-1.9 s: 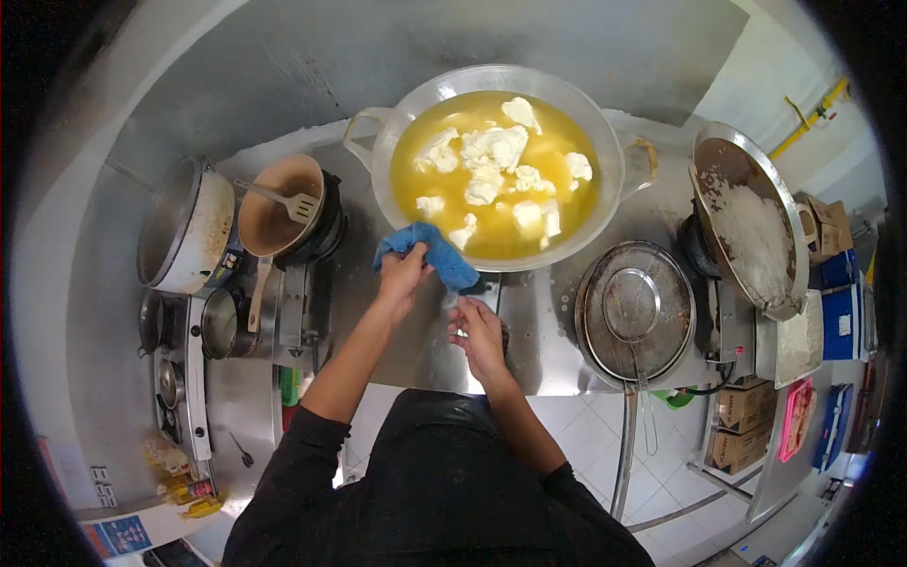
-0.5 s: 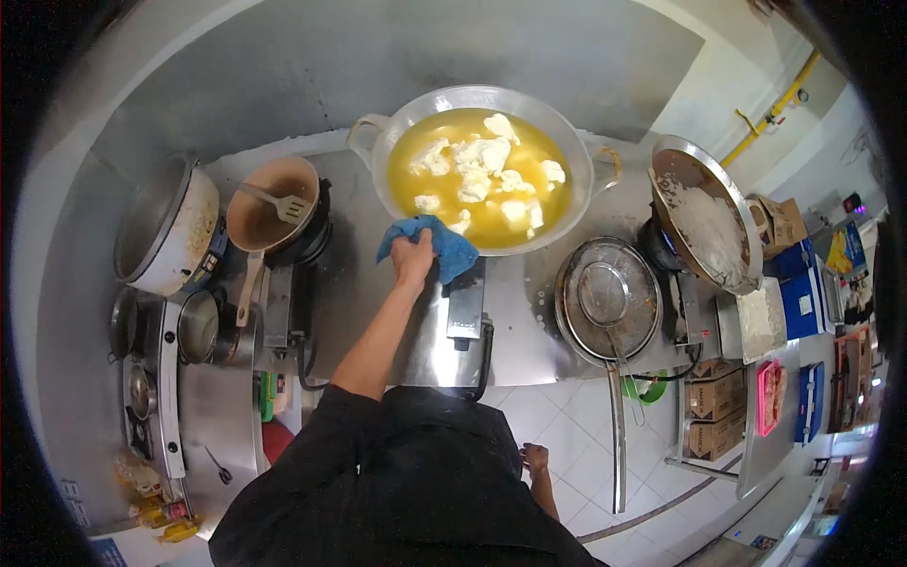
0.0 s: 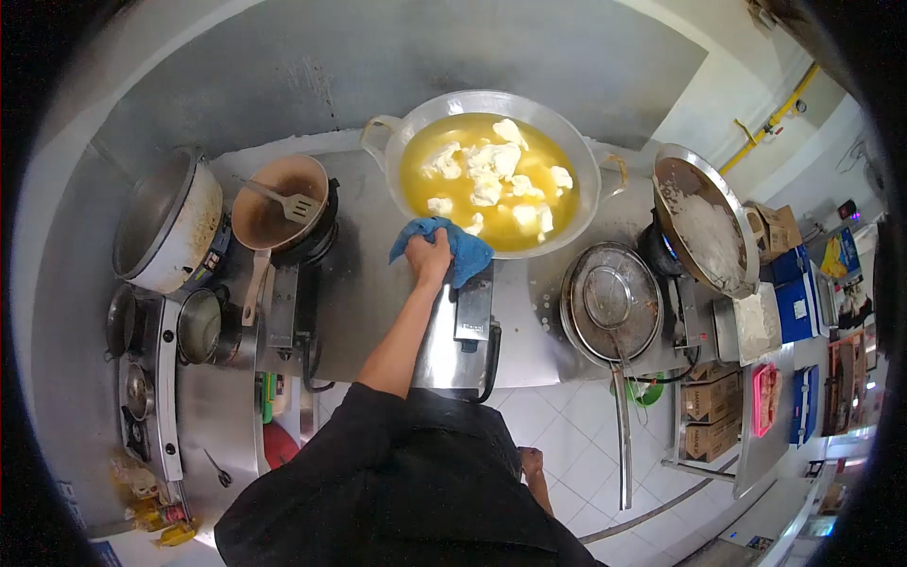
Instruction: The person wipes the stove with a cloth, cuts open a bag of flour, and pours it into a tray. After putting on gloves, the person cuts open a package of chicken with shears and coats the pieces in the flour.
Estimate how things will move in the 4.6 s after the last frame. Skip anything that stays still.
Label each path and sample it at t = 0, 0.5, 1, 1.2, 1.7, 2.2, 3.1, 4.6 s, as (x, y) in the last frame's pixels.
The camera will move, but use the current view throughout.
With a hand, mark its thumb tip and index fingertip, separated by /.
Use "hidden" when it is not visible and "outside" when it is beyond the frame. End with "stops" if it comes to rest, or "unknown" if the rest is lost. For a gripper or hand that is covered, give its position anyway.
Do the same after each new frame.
blue cloth: (446, 245) (447, 246) (446, 246) (444, 245) (444, 243) (441, 243) (440, 243) (486, 269)
left hand: (439, 232)/(439, 240) (441, 229)/(443, 237) (438, 229)/(442, 239) (439, 227)/(443, 237) (438, 226)/(443, 239) (435, 225)/(437, 233) (434, 229)/(435, 240) (483, 257)/(483, 258)
right hand: (519, 448)/(518, 450) (496, 403)/(494, 409) (458, 314)/(491, 314) (457, 312)/(484, 309) (459, 312)/(486, 310) (457, 312)/(484, 310) (458, 310)/(484, 308) (447, 340)/(478, 310)

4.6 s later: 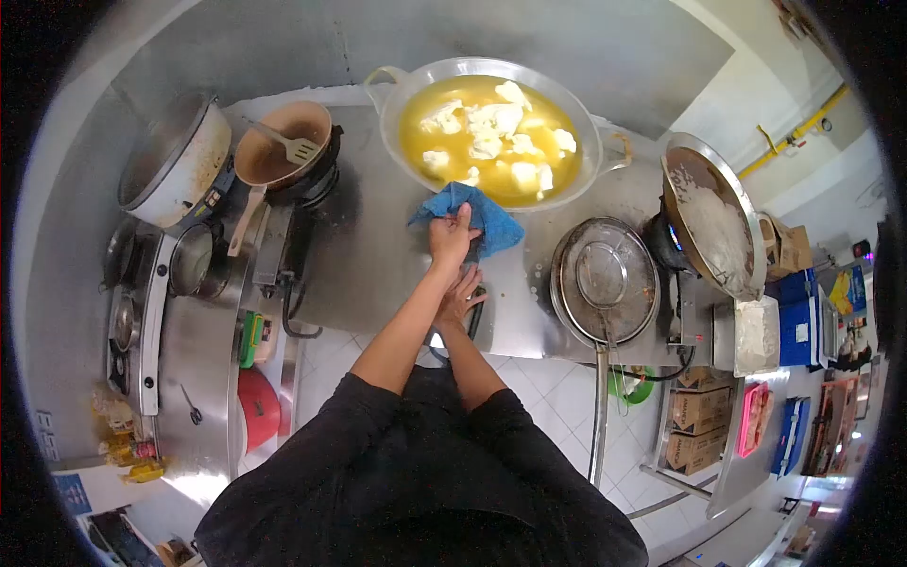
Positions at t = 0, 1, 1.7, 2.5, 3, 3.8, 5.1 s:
blue cloth: (471, 217) (422, 302) (402, 296) (391, 388) (342, 450) (330, 478) (350, 446)
left hand: (468, 204)/(469, 206) (403, 281)/(410, 270) (382, 285)/(389, 280) (372, 414)/(376, 398) (334, 472)/(336, 462) (318, 493)/(319, 491) (352, 496)/(349, 487)
right hand: (428, 292)/(463, 266) (441, 288)/(464, 267) (433, 311)/(456, 285) (468, 417)/(474, 413) (419, 323)/(424, 306) (451, 312)/(451, 301) (536, 511)/(528, 506)

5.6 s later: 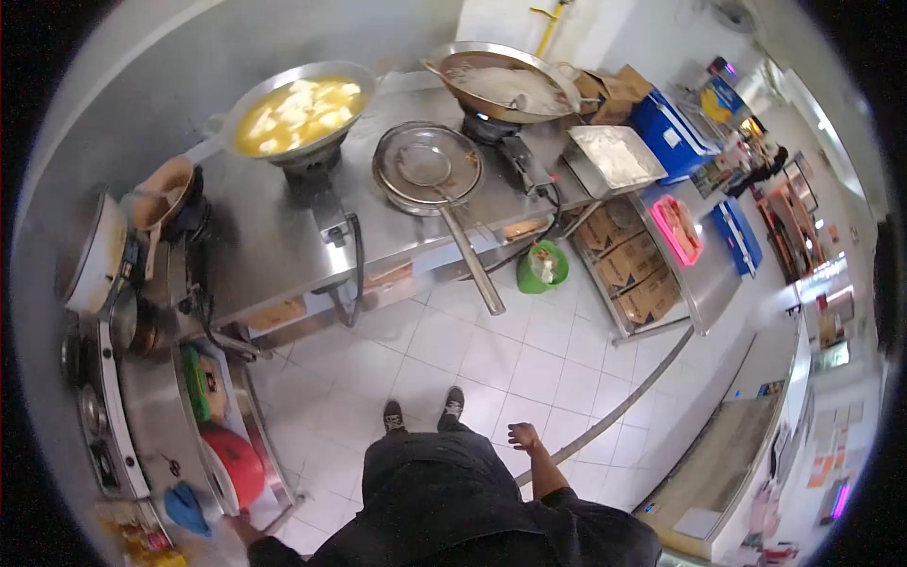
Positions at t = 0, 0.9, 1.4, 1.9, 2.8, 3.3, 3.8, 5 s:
black-handled kitchen shears: (170, 464) (170, 464) (170, 464) (170, 464) (393, 426) (547, 366) (632, 319) (661, 261)
left hand: (222, 488)/(225, 485) (440, 385)/(432, 390) (335, 414)/(329, 421) (207, 457)/(208, 466) (227, 432)/(221, 427) (576, 358)/(574, 368) (663, 293)/(657, 304) (675, 200)/(669, 201)
right hand: (508, 426)/(509, 428) (580, 438)/(574, 440) (564, 414)/(559, 418) (524, 428)/(522, 432) (507, 478)/(510, 476) (596, 378)/(591, 370) (668, 309)/(662, 300) (699, 237)/(697, 238)

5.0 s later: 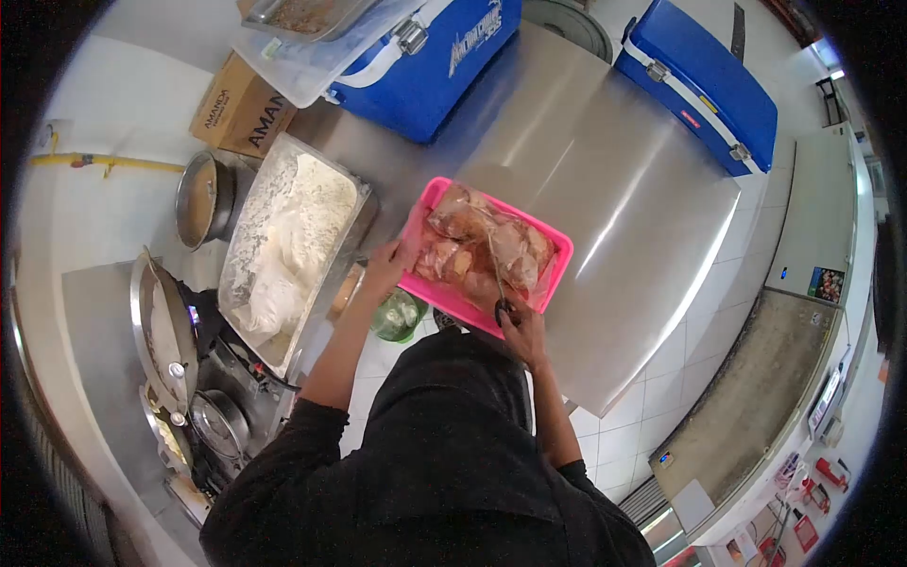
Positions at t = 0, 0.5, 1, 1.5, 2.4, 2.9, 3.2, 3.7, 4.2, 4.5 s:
black-handled kitchen shears: (500, 291) (496, 308) (503, 340) (490, 346) (484, 319) (522, 265) (503, 239) (500, 217) (487, 272) (497, 340)
clear plastic chicken bag: (459, 269) (459, 269) (470, 280) (495, 286) (478, 270) (492, 265) (491, 263) (479, 250) stops
raw chicken pieces: (459, 269) (455, 272) (468, 296) hidden hidden (491, 269) (489, 268) (480, 251) stops
strip of clear plastic: hidden hidden hidden hidden hidden hidden (501, 184) (474, 140) (387, 343) (386, 320)
left hand: (407, 247)/(405, 246) (414, 239)/(402, 250) (440, 250)/(435, 256) (498, 246)/(489, 270) (498, 242)/(497, 218) (517, 228)/(517, 209) (500, 233)/(491, 232) (437, 165)/(447, 184) (349, 343)/(362, 359) (362, 326)/(373, 339)
right hand: (503, 312)/(504, 304) (494, 329)/(497, 320) (498, 375)/(500, 354) (482, 391)/(516, 363) (488, 324)/(506, 310) (506, 263)/(519, 247) (512, 243)/(520, 219) (505, 231)/(509, 216) (498, 288)/(493, 273) (488, 363)/(496, 347)

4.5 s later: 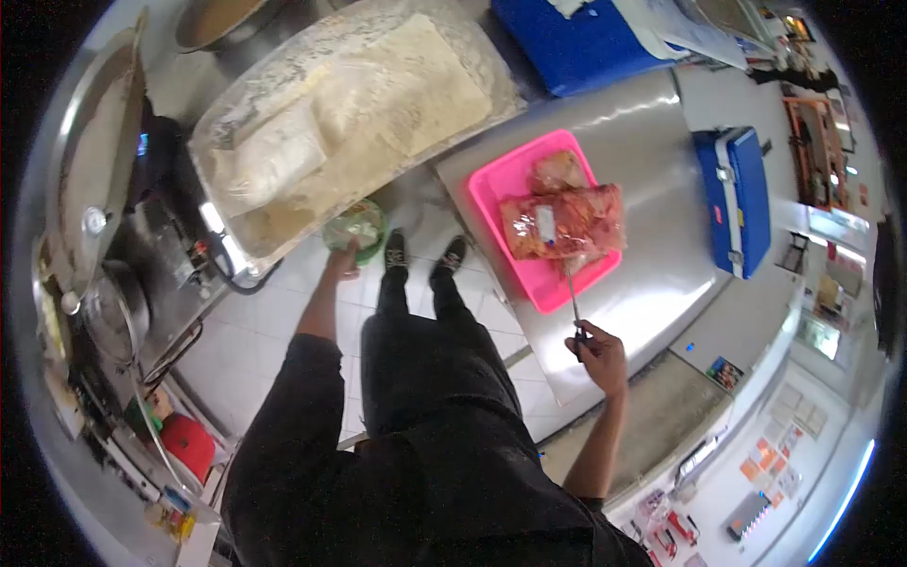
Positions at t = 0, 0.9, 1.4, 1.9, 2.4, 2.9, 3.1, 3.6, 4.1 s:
clear plastic chicken bag: (561, 224) (574, 221) (571, 218) (574, 219) (591, 227) (531, 226) (531, 228) (533, 225) (541, 226)
raw chicken pieces: (558, 225) (571, 219) (567, 217) (570, 218) (587, 226) (528, 221) (525, 221) (526, 213) (530, 213)
left hand: (354, 236)/(355, 255) (553, 256)/(537, 197) (546, 265)/(537, 194) (542, 263)/(538, 196) (588, 281)/(551, 234) (569, 274)/(520, 265) (568, 276)/(523, 265) (567, 279)/(559, 273) (572, 274)/(573, 267)
right hand: (575, 339)/(578, 325) (592, 291)/(593, 292) (623, 244)/(618, 238) (632, 242)/(635, 238) (644, 241)/(641, 226) (587, 227)/(584, 211) (593, 278)/(595, 268) (594, 263)/(595, 262) (607, 274)/(605, 272)

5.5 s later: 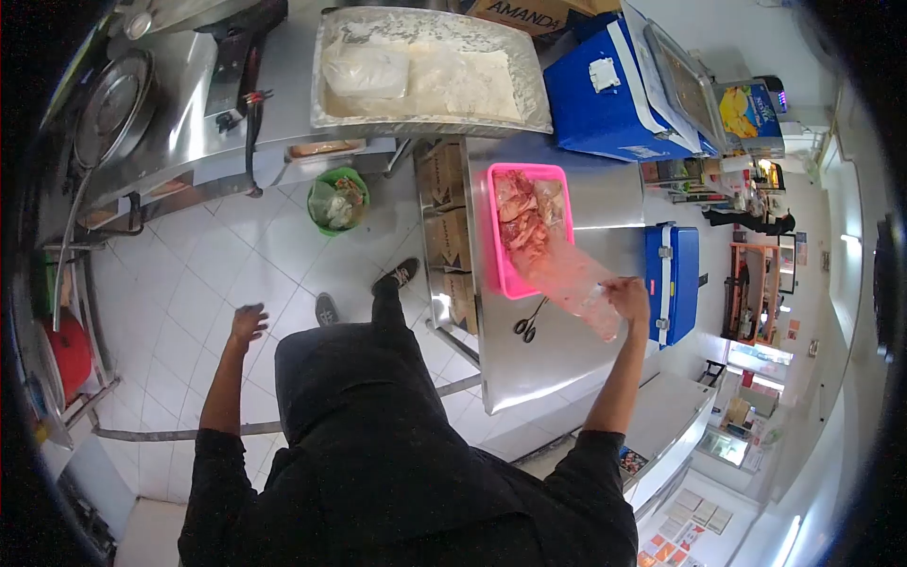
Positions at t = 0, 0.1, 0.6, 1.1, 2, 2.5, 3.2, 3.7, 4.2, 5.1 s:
clear plastic chicken bag: (570, 279) (588, 285) (459, 237) (333, 188) (333, 188) (333, 188) hidden hidden hidden hidden
clear plastic glove: hidden hidden hidden (451, 86) (451, 86) (445, 79) (483, 64) (502, 53) (526, 40) (486, 54)
left hand: (262, 305)/(263, 308) (247, 333)/(249, 337) (249, 370)/(250, 372) (256, 399)/(259, 400) (249, 263)/(248, 270) (207, 196)/(204, 197) (502, 63)/(503, 51) (524, 53)/(526, 45) (528, 57)/(533, 49) (501, 66)/(511, 47)
right hand: (609, 291)/(606, 284) (622, 295)/(620, 288) (491, 271)/(492, 261) (361, 221)/(373, 220) (428, 122)/(427, 124) (449, 52)/(454, 48) (509, 71)/(506, 67) (516, 65)/(505, 58) (533, 41)/(525, 32) (512, 59)/(492, 46)

